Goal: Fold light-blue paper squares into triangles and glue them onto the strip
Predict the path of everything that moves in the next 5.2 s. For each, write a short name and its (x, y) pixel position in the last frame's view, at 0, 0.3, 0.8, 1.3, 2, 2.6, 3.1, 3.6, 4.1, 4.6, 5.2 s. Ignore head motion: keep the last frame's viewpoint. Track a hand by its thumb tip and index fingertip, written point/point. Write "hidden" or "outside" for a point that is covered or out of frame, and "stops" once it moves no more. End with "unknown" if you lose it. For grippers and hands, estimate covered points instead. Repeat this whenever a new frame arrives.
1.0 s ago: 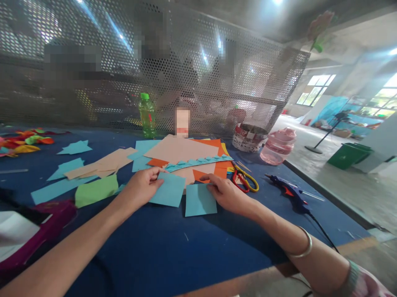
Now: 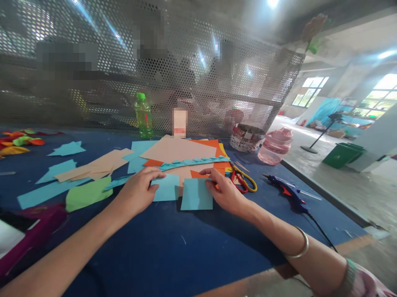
light-blue paper square: (197, 195) (195, 197) (188, 193) (186, 188) (191, 193) (191, 193) (190, 194) (188, 197) (187, 195) (187, 195) (181, 188)
left hand: (159, 183)/(166, 178) (169, 178)/(170, 174) (188, 195)/(182, 195) (189, 193)/(183, 192) (194, 193)/(193, 194) (195, 194)/(191, 197) (195, 200)/(193, 200) (194, 208)/(190, 208) (191, 205)/(188, 206) (192, 205)/(185, 210) (186, 198)/(179, 201)
right hand: (209, 182)/(201, 175) (208, 183)/(200, 175) (205, 185)/(198, 175) (193, 198)/(197, 196) (197, 190)/(207, 194) (195, 189)/(199, 191) (195, 190)/(202, 195) (194, 194)/(197, 198) (190, 203)/(192, 198) (192, 203)/(191, 191) (201, 186)/(203, 174)

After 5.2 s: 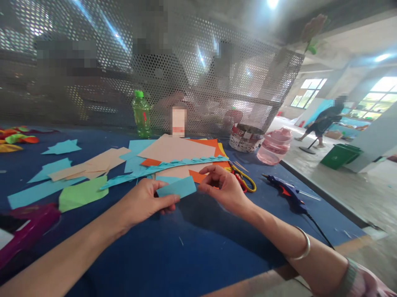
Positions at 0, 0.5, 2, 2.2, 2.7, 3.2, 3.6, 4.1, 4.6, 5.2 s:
light-blue paper square: (178, 188) (185, 196) (187, 186) (182, 193) (181, 198) (180, 204) (182, 206) (179, 203) (179, 205) (181, 207)
left hand: (184, 198)/(176, 202) (191, 211)/(185, 211) (180, 176)/(177, 185) (181, 181)/(183, 188) (185, 190)/(187, 195) (185, 195)/(189, 196) (186, 203)/(190, 199) (185, 196)/(190, 196) (184, 197)/(188, 197) (186, 198)/(188, 202)
right hand: (199, 186)/(201, 174) (187, 206)/(197, 212) (195, 190)/(205, 196) (192, 195)/(208, 200) (196, 191)/(199, 199) (200, 191)/(199, 198) (196, 193)/(190, 187) (198, 192)/(185, 184) (199, 192)/(184, 189) (200, 191)/(186, 186)

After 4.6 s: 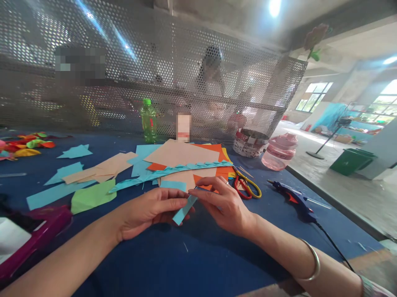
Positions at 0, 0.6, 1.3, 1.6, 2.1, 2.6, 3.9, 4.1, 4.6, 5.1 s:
light-blue paper square: (185, 210) (187, 211) (189, 209) (186, 199) (189, 193) (190, 193) (192, 201) (191, 200) (189, 188) (200, 180)
left hand: (190, 202)/(194, 202) (192, 203)/(193, 207) (191, 210)/(193, 201) (191, 208)/(191, 201) (195, 203)/(195, 202) (195, 212)/(195, 202) unknown
right hand: (204, 197)/(190, 193) (206, 196)/(192, 191) (206, 206)/(194, 212) (193, 220)/(192, 218) (195, 206)/(200, 206) (195, 205)/(204, 209) (192, 208)/(198, 182) (193, 209)/(197, 184) (191, 206)/(193, 190) (202, 190)/(203, 192)

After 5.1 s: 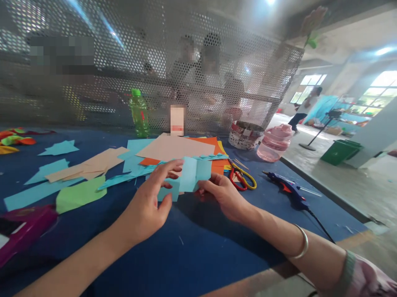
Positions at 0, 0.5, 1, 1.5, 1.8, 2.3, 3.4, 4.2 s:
light-blue paper square: (194, 173) (186, 177) (187, 178) (187, 178) stops
left hand: (176, 193)/(184, 166) (185, 193)/(189, 196) (187, 191)/(184, 192) (188, 190)/(180, 194) (186, 189)/(179, 194) (185, 192)/(180, 197) (190, 188)/(184, 192) (195, 199)/(189, 194)
right hand: (196, 184)/(198, 186) (191, 189)/(197, 193) (189, 195)/(192, 192) (187, 197)/(192, 193) (186, 199)/(192, 194) (184, 204)/(190, 195) (188, 200)/(191, 191) (186, 201)/(192, 189)

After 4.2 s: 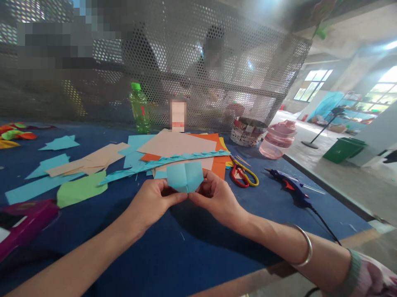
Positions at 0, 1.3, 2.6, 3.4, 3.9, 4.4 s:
left hand: (196, 195)/(190, 190) (196, 196)/(191, 205) (196, 198)/(189, 206) (184, 178)/(179, 182) (177, 173)/(173, 177) (193, 188)/(188, 186)
right hand: (186, 197)/(193, 185) (192, 187)/(199, 192) (203, 182)/(200, 177) (193, 196)/(189, 183) (192, 198)/(182, 191) (188, 195)/(191, 194)

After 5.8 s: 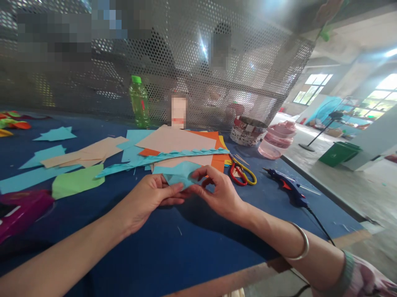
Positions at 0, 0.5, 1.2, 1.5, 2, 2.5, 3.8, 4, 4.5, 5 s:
light-blue paper square: (183, 174) (184, 174) (184, 176) (185, 176) (185, 176) (188, 179) (188, 172) (191, 171) (187, 178) (182, 179)
left hand: (193, 183)/(190, 185) (191, 185)/(191, 185) (195, 188)/(194, 187) (194, 187)/(194, 189) (195, 186)/(191, 191) (195, 192)/(190, 196) (182, 175)/(178, 179) (183, 173)/(182, 177) (186, 174)/(185, 177) (185, 174)/(186, 175)
right hand: (190, 186)/(194, 178) (190, 186)/(196, 172) (191, 185)/(197, 190) (192, 185)/(199, 190) (190, 187)/(200, 164) (189, 189)/(197, 167) (188, 191)/(195, 171) (188, 189)/(196, 168) (194, 187)/(198, 165) (200, 186)/(187, 177)

